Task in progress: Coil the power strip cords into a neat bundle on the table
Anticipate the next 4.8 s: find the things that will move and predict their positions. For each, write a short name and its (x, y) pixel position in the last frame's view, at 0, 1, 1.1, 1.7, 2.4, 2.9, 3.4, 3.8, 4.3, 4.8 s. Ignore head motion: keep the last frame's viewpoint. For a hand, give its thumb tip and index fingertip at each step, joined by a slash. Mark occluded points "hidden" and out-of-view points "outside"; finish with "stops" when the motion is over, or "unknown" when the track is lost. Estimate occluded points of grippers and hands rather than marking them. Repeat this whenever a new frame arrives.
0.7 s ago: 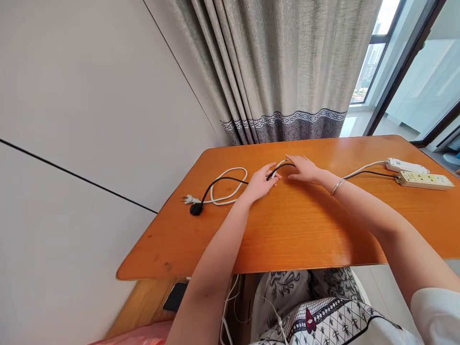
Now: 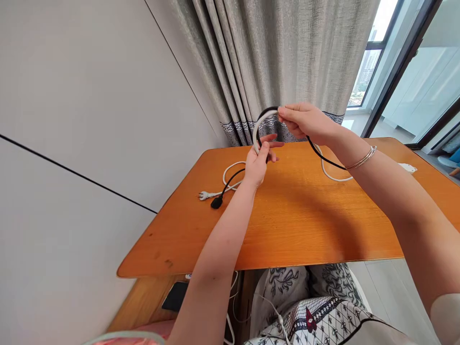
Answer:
cream power strip with black cord: (316, 151) (308, 201) (291, 205) (286, 168) (276, 169) (281, 166) (316, 185) (317, 188) (316, 190) (313, 191)
white power strip with white cord: (405, 168) (335, 193) (315, 200) (303, 186) (293, 188) (293, 183) (318, 206) (312, 212) (311, 213) (308, 214)
left hand: (268, 140)/(275, 136) (292, 179)/(288, 190) (278, 176)/(275, 184) (252, 132)/(256, 148) (249, 132)/(250, 148) (271, 136)/(268, 152) (279, 142)/(301, 168) (315, 165)/(305, 173) (307, 163)/(301, 173) (304, 167)/(294, 173)
right hand: (269, 106)/(281, 121) outside/(354, 6) (371, 45)/(371, 69) (327, 155)/(326, 156) (326, 148)/(330, 155) (299, 191)/(315, 192) (315, 136)/(311, 152) (315, 134)/(310, 146) (307, 158)/(298, 140) (308, 157)/(303, 150)

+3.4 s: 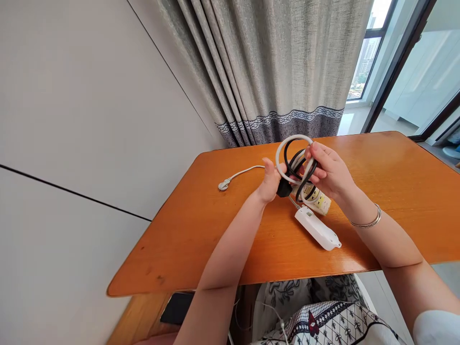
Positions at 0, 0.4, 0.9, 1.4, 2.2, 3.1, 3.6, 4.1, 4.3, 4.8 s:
cream power strip with black cord: (315, 197) (317, 198) (316, 200) (313, 199) (314, 203) (318, 205) (313, 201) (307, 203) (304, 204) (307, 210)
white power strip with white cord: (318, 228) (311, 231) (310, 232) (306, 232) (303, 234) (299, 233) (298, 234) (293, 247) (292, 248) (289, 250)
left hand: (270, 148)/(298, 174) (313, 171)/(303, 180) (305, 169)/(298, 179) (301, 173)/(291, 180) (288, 171)/(297, 167) (308, 177)/(304, 179) (308, 179)/(300, 178) (309, 179)/(297, 180) (297, 168)/(294, 170) (304, 181)/(297, 159)
right hand: (312, 141)/(308, 158) (312, 137)/(308, 150) (304, 164)/(293, 143) (306, 161)/(300, 153) (304, 160)/(306, 142) (301, 164)/(300, 150) (298, 158)/(297, 158) (304, 153)/(293, 156) (301, 155)/(291, 146) (298, 156)/(297, 158)

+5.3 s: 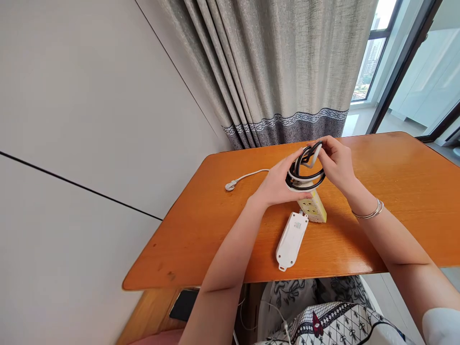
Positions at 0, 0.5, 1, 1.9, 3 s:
cream power strip with black cord: (312, 206) (312, 206) (316, 208) (323, 212) (326, 216)
white power strip with white cord: (292, 240) (291, 242) (290, 249) (289, 253) (286, 251)
left hand: (312, 196)/(306, 149) (307, 188)/(302, 150) (313, 198)/(310, 153) (305, 186)/(302, 167) (268, 163)/(269, 165)

